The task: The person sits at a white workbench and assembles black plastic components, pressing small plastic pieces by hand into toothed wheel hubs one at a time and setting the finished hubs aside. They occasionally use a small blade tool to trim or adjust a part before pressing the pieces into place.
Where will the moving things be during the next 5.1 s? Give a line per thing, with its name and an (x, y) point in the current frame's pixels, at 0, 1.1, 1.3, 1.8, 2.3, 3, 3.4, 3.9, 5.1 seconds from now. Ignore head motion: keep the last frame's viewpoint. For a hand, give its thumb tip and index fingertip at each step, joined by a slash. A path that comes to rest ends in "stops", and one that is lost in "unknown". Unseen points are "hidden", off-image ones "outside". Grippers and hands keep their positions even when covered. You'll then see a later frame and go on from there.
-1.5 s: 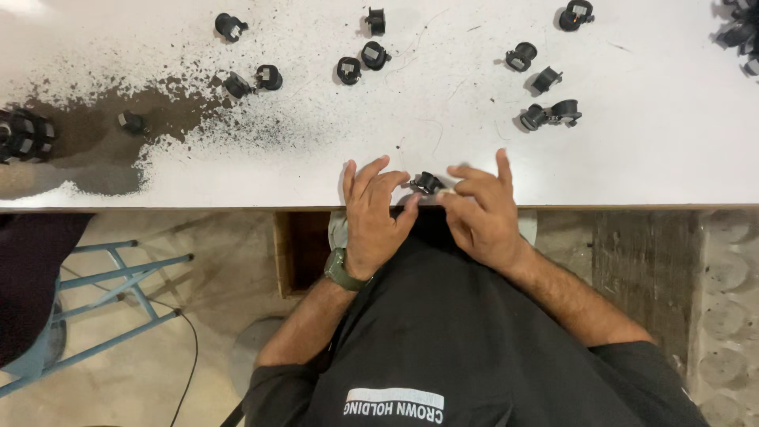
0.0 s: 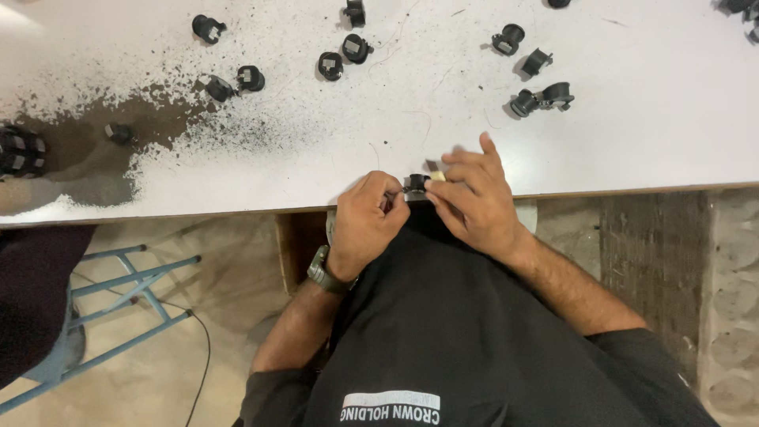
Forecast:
small blade tool with taped handle: (436, 173) (478, 160) (475, 165) (435, 154) (441, 156) (447, 203) (444, 205) (445, 209) (440, 162)
small black plastic bobbin: (416, 184) (512, 81) stops
small black plastic bobbin: (330, 65) (336, 71) (370, 105) (419, 177) (421, 182) (422, 181) (423, 182) (419, 183) (429, 182)
left hand: (402, 194)/(397, 191) (351, 72)/(320, 70) (378, 114)/(371, 89) (415, 194)/(423, 180) (390, 229)/(387, 221) (413, 199)/(412, 189) (413, 199)/(413, 197) (407, 193)/(407, 190) (412, 185)/(414, 178)
right hand: (431, 192)/(429, 185) (483, 167)/(486, 157) (479, 180)/(469, 173) (428, 195)/(427, 162) (423, 203)/(435, 170) (439, 201)/(439, 192) (436, 203)/(436, 194) (436, 204)/(438, 199) (428, 197)/(433, 172)

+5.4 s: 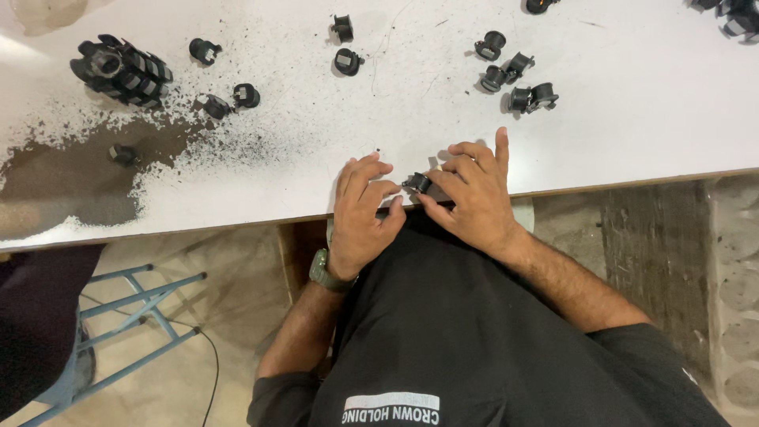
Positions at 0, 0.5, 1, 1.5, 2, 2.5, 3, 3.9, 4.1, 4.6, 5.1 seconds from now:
small blade tool with taped handle: (436, 165) (435, 169) (432, 170) (442, 214) (440, 180) (437, 146) (434, 110) (418, 127) (416, 119) (355, 234) (480, 130)
small black plastic bobbin: (419, 183) (417, 187) (416, 191) (425, 188) (444, 172) hidden hidden hidden hidden hidden hidden
small black plastic bobbin: (517, 66) (517, 66) (517, 66) (517, 66) (517, 66) (526, 47) hidden hidden hidden hidden hidden
small black plastic bobbin: (342, 27) (342, 27) (342, 27) (342, 27) (342, 27) (342, 27) (342, 27) (342, 27) (342, 27) (342, 27) (309, 12)
small black plastic bobbin: (347, 61) (347, 61) (347, 61) (347, 61) (347, 61) (347, 61) (347, 61) (347, 61) (347, 61) (347, 61) (340, 19)
left hand: (396, 199)/(395, 188) (401, 198)/(400, 194) (397, 200)/(397, 195) (409, 198)/(404, 198) (426, 199)/(421, 193) (334, 190)/(331, 183) (286, 194)/(280, 189) (304, 194)/(298, 186) (303, 180)/(297, 176) (255, 139)/(203, 104) (369, 21)/outside
right hand: (423, 197)/(430, 176) (421, 205)/(429, 181) (424, 208)/(425, 182) (431, 212)/(431, 202) (447, 196)/(445, 186) (482, 103)/(480, 100) (428, 116)/(422, 107) (417, 136)/(416, 121) (421, 129)/(416, 114) (356, 238)/(356, 230) (482, 139)/(481, 136)

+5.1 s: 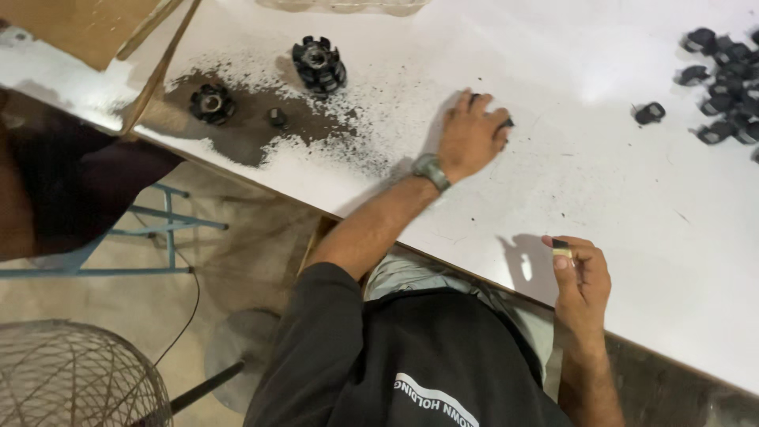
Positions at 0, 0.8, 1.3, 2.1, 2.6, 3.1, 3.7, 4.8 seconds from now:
small blade tool with taped handle: (561, 249) (546, 241) (547, 84) (483, 256) (548, 265) (559, 271) (536, 272) (508, 274)
small black plastic bobbin: (276, 117) (354, 131) hidden hidden hidden hidden hidden hidden
small black plastic bobbin: (476, 100) (491, 66) stops
small black plastic bobbin: (505, 122) (534, 105) stops
black toothed wheel hub: (313, 57) (313, 57) (313, 57) (360, 119) (430, 184) (437, 181) (499, 249) (501, 252)
black toothed wheel hub: (321, 70) (321, 70) (321, 70) (367, 128) (436, 192) (444, 183) stops
black toothed wheel hub: (330, 81) (330, 81) (330, 81) (375, 137) (447, 201) (461, 195) stops
left hand: (517, 129)/(514, 107) (435, 174)/(405, 115) (536, 108)/(540, 73) (379, 148)/(339, 76) (425, 217)/(441, 156) (433, 205)/(458, 146) (498, 267)/(507, 247) (488, 261)/(491, 253)
right hand: (560, 257)/(559, 253) (546, 248)/(543, 244) (548, 65)/(539, 76) (484, 261)/(479, 263) (547, 273)/(546, 271) (556, 278)/(574, 273) (527, 278)/(548, 273) (501, 269)/(510, 262)

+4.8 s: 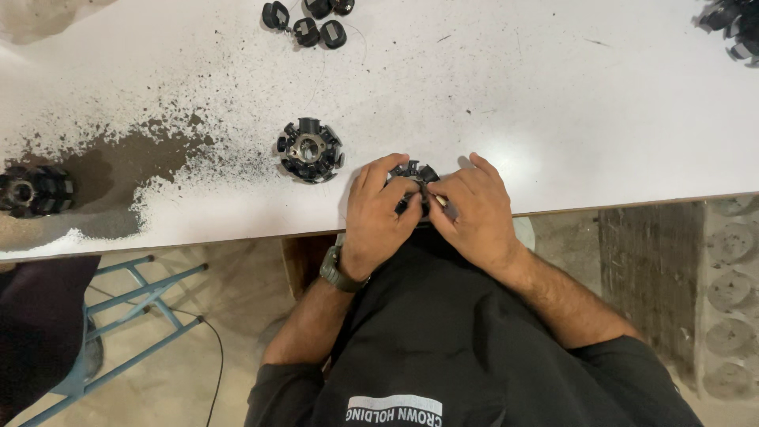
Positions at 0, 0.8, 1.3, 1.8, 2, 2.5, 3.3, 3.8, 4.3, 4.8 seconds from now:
small blade tool with taped handle: (440, 199) (444, 207) (451, 195) (447, 203) (446, 206) (442, 206) (515, 157) (457, 194) (448, 198) (439, 201)
black toothed wheel hub: (412, 190) (407, 188) (410, 194) (422, 198) (423, 199) (417, 199) (579, 69) stops
black toothed wheel hub: (310, 149) (310, 149) (310, 149) (310, 149) (310, 149) (310, 149) (313, 144) (408, 196) stops
left hand: (415, 197)/(413, 188) (414, 192)/(408, 191) (410, 187)/(404, 168) (410, 192)/(412, 179) (406, 187)/(404, 179) (400, 194)/(400, 188) (349, 162)/(281, 98) (420, 211)/(404, 181) (398, 217)/(393, 201) (408, 196)/(401, 188)
right hand: (432, 197)/(435, 187) (431, 200)/(432, 191) (439, 191)/(444, 184) (438, 185)/(441, 176) (434, 202)/(437, 194) (429, 202)/(431, 193) (507, 153)/(516, 149) (455, 196)/(461, 189) (435, 191)/(438, 183) (429, 200)/(431, 190)

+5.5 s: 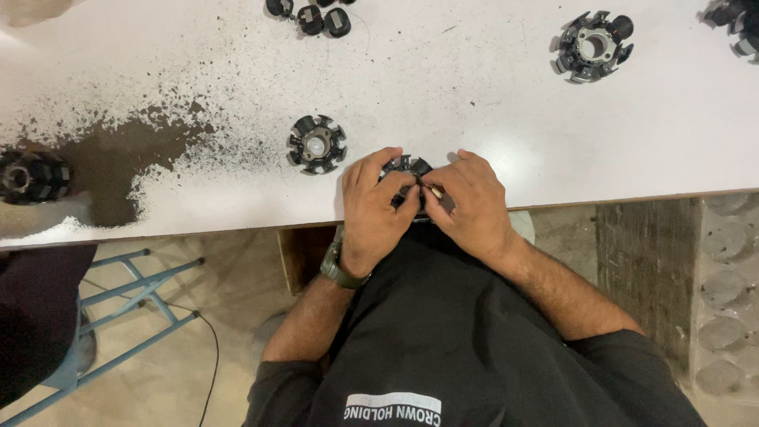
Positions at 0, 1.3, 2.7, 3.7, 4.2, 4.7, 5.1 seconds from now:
small blade tool with taped handle: (435, 192) (440, 185) (435, 189) (520, 137) (470, 161) (425, 193) (423, 193)
black toothed wheel hub: (406, 186) (404, 185) (414, 186) (500, 136) (524, 114) stops
black toothed wheel hub: (315, 145) (315, 145) (315, 145) (317, 142) (389, 185) stops
left hand: (413, 191)/(411, 180) (406, 181)/(395, 170) (400, 180)/(400, 170) (355, 148)/(286, 97) (404, 197)/(398, 178) (395, 184)/(391, 174) (393, 186)/(390, 176)
right hand: (426, 189)/(430, 178) (431, 183)/(434, 176) (424, 187)/(427, 180) (508, 134)/(515, 128) (471, 167)/(480, 156) (416, 194)/(416, 181) (417, 191)/(414, 180)

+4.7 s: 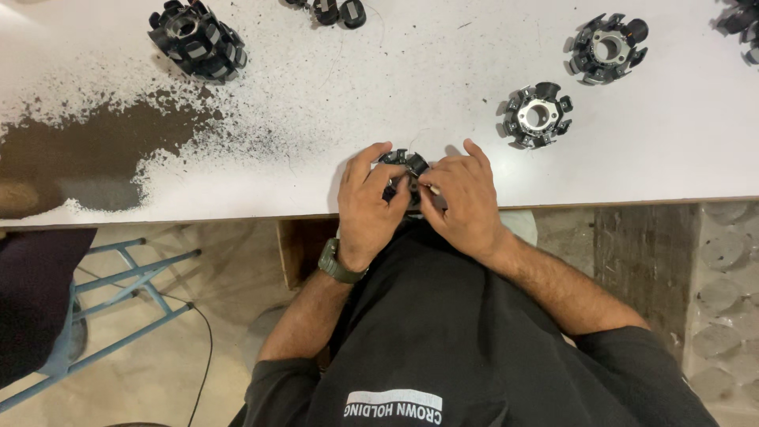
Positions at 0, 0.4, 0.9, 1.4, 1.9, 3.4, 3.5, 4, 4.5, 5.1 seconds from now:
small blade tool with taped handle: (433, 190) (431, 189) (429, 186) (435, 183) (440, 181) hidden hidden (514, 147) (560, 111) (556, 146)
black toothed wheel hub: (536, 115) (536, 115) (536, 115) (536, 115) (536, 115) (536, 115) (536, 115) (552, 104) (608, 75) (610, 79)
black toothed wheel hub: (403, 180) (403, 181) (405, 181) (406, 180) (405, 178) (408, 184) (409, 184) (496, 149) (546, 114) (547, 115)
stack of black toothed hubs: (197, 40) (197, 40) (197, 40) (197, 40) (197, 40) (197, 40) (197, 40) (197, 40) (278, 134) (312, 144)
left hand: (403, 180)/(400, 170) (401, 181)/(399, 171) (407, 178)/(401, 179) (405, 179)/(399, 182) (405, 176)/(394, 163) (389, 181)/(388, 175) (391, 181)/(389, 175) (176, 7)/outside (308, 155)/(221, 79) (330, 166)/(306, 96)
right hand: (423, 191)/(425, 177) (425, 188)/(423, 176) (424, 187)/(426, 177) (425, 188)/(423, 178) (432, 178)/(433, 170) (420, 188)/(420, 178) (422, 185)/(418, 176) (507, 144)/(511, 137) (555, 111)/(561, 104) (560, 158)/(573, 148)

